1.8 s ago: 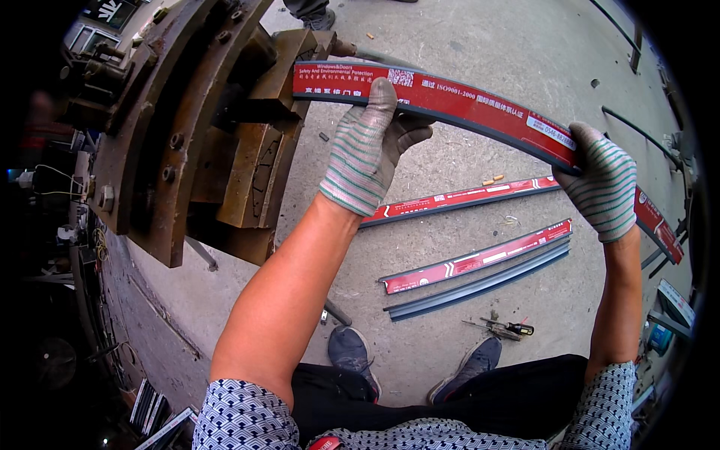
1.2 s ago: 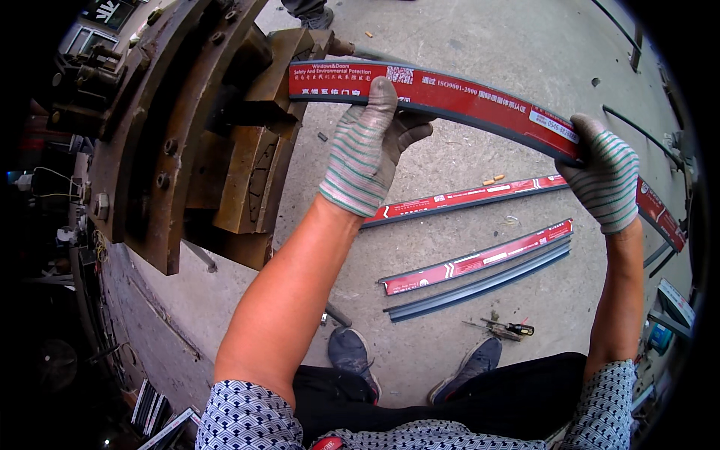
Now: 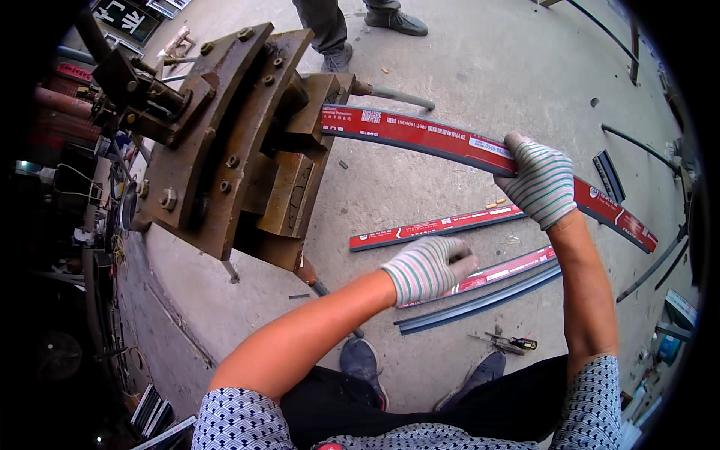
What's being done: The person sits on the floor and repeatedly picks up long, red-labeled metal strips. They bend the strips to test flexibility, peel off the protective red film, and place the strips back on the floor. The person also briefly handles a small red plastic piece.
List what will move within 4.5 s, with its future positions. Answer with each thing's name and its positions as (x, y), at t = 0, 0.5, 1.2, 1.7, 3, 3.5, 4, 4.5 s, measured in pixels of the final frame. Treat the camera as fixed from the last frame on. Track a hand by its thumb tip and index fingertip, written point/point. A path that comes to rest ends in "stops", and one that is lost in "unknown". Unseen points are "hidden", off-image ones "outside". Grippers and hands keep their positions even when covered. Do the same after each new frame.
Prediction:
left hand: (475, 264)/(465, 262) (451, 386)/(436, 368) (440, 377)/(421, 360) (440, 377)/(420, 361) (439, 375)/(419, 358) (440, 366)/(422, 350) (443, 359)/(428, 342) (443, 357)/(426, 340)

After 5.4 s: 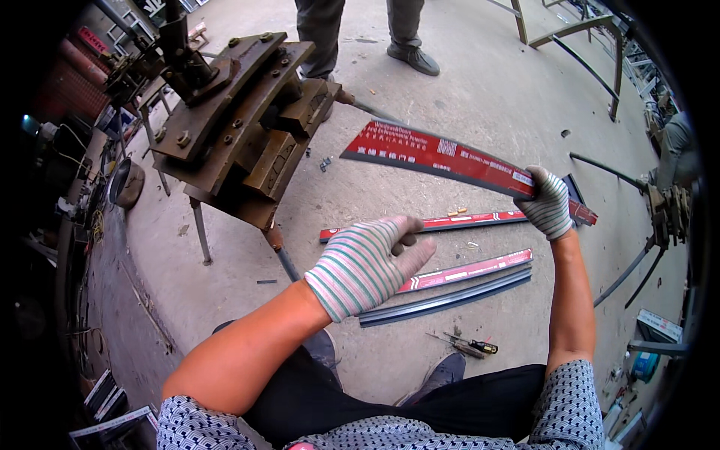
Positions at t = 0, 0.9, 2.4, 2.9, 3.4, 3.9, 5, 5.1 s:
red-labeled dark metal strip: (495, 174) (463, 178) (472, 140) (456, 166) (450, 164) (449, 159) (445, 153) (443, 152)
left hand: (429, 245)/(412, 226) (411, 220)/(408, 210) (414, 241)/(408, 227) (388, 109)/(400, 127) (383, 111)/(401, 115) stops
right hand: (518, 194)/(523, 172) (490, 162)/(512, 136) (498, 192)/(499, 184) (507, 223)/(511, 198) (515, 232)/(519, 195) (520, 223)/(521, 187) (523, 219)/(524, 188) (523, 214)/(525, 187)

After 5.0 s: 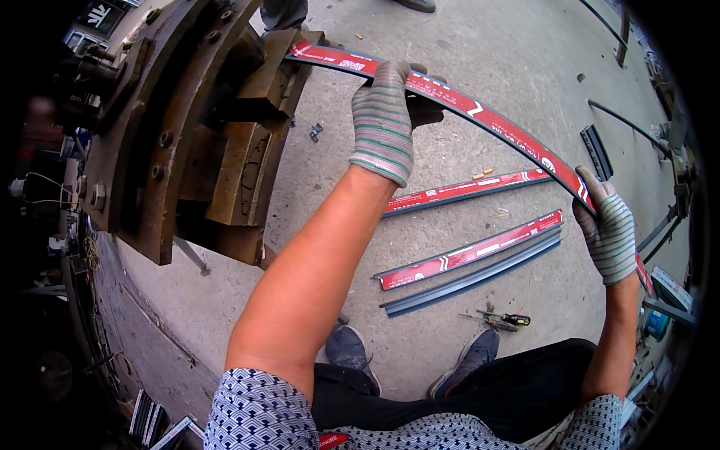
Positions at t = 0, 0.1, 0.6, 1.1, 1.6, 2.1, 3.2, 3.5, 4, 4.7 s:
left hand: (399, 62)/(423, 70) (399, 62)/(423, 71) (397, 58)/(420, 73) (390, 52)/(425, 73) (390, 51)/(423, 72) (382, 50)/(418, 76) (422, 98)/(436, 130) (344, 315)/(327, 314) (306, 261)/(310, 284) (303, 265)/(309, 288)
right hand: (578, 204)/(581, 167) (579, 199)/(581, 165) (584, 198)/(584, 170) (593, 200)/(594, 175) (594, 215)/(603, 189) (598, 232)/(609, 208) (522, 163)/(523, 133) (512, 147)/(506, 119) (507, 144)/(503, 118) (515, 152)/(506, 114)

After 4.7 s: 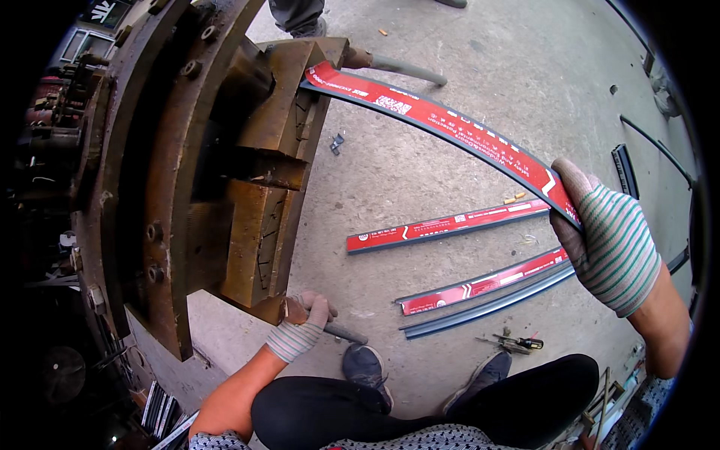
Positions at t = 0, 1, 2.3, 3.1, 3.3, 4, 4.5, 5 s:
red-labeled dark metal strip: (534, 174) (514, 129) (575, 158) (574, 165) (575, 167) (582, 158) (564, 163) (570, 163)
left hand: (324, 297)/(330, 317) (321, 298)/(326, 320) (321, 280)/(327, 302) (321, 273)/(325, 294) (319, 275)/(324, 297) (325, 285)/(327, 308) (319, 286)/(323, 306) (322, 291)/(322, 311)
right hand: (565, 217)/(562, 168) (529, 153)/(529, 120) (493, 125)/(503, 114) (481, 127)/(493, 116) (480, 125)/(492, 117) (479, 119)/(495, 108) (466, 126)/(485, 114) (477, 127)/(497, 120)

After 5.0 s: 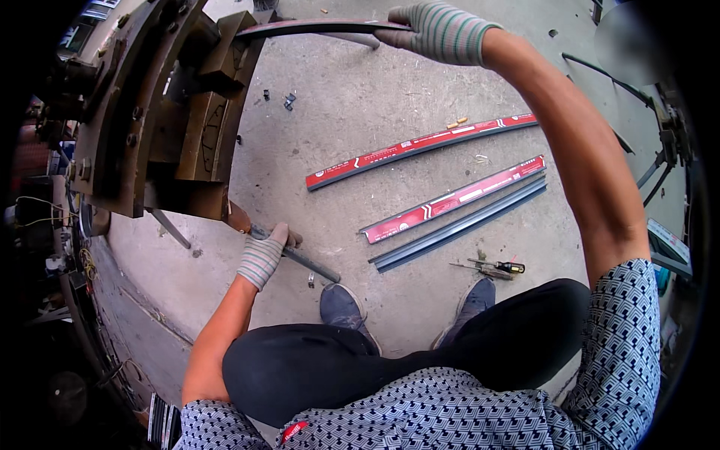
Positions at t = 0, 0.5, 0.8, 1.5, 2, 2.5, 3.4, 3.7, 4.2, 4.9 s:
red-labeled dark metal strip: (450, 34) (502, 86) (482, 177) (459, 174) stops
red-labeled dark metal strip: (425, 143) (425, 143) (425, 143) (426, 143) (438, 148) (439, 122) (448, 115) (541, 28) hidden (528, 41)
left hand: (285, 224)/(288, 246) (287, 225)/(296, 245) (282, 225)/(288, 246) (281, 228)/(288, 250) (285, 225)/(294, 246) (284, 224)/(295, 240) (289, 222)/(295, 240) (304, 242)/(294, 263) (371, 164)/(374, 196) (371, 36)/(383, 41)
right hand: (375, 36)/(399, 36) (511, 101)/(518, 98) (462, 187)/(469, 174) (421, 154)/(417, 138) (435, 152)/(428, 140) (442, 133)/(430, 103) (444, 130)/(451, 131) (516, 46)/(513, 40) unknown

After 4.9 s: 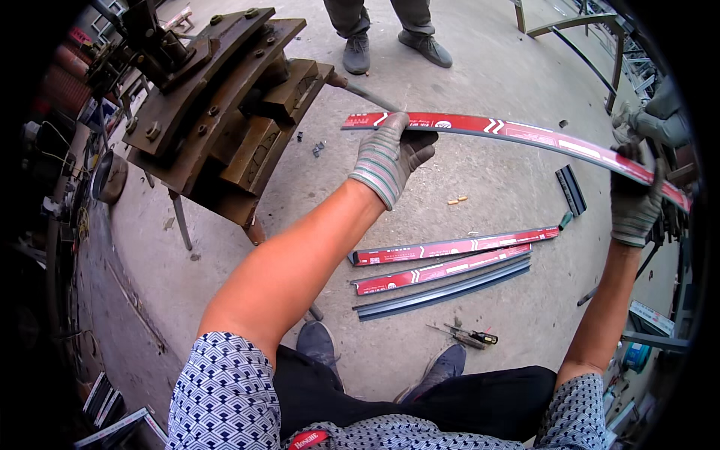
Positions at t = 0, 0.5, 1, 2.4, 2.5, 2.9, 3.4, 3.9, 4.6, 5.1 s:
red-labeled dark metal strip: (529, 135) (474, 142) (459, 148) (447, 149) (448, 147) (451, 141) (458, 147) (478, 172) (465, 165) (460, 143)
left hand: (408, 113)/(416, 120) (370, 103)/(376, 110) (363, 99)/(377, 109) (343, 100)/(369, 112) (343, 99)/(369, 111) (342, 95)/(367, 104) (368, 98)/(382, 112) (406, 103)/(405, 122) (380, 99)/(388, 115) (379, 96)/(388, 108)
right hand: (660, 169)/(634, 144) (577, 178)/(562, 186) (518, 196)/(520, 159) (516, 200)/(517, 169) (519, 197)/(519, 166) (526, 190)/(525, 155) (523, 198)/(521, 165) (514, 211)/(502, 225) (498, 197)/(492, 206) (504, 185)/(502, 170)

